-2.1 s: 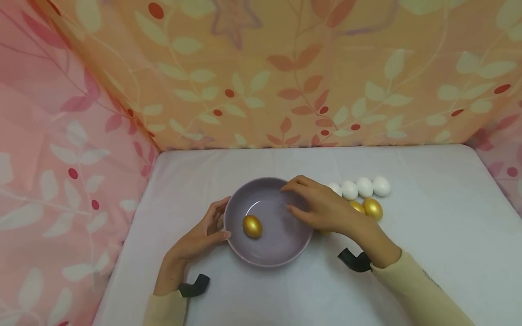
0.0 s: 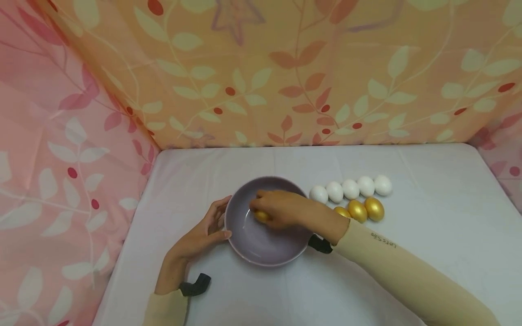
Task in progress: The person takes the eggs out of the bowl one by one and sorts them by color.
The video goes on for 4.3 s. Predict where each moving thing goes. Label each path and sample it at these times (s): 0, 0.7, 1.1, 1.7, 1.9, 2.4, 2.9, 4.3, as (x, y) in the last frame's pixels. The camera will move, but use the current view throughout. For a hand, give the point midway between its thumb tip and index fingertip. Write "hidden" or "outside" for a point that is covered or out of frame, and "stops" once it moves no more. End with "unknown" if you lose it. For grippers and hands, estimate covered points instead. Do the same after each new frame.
golden egg: (262, 215) (273, 210) (287, 201) (324, 198) (338, 198) (361, 193) (388, 196) (391, 208)
right hand: (256, 218) (268, 213) (283, 206) (324, 202) (337, 203) (362, 198) (388, 197) (395, 199)

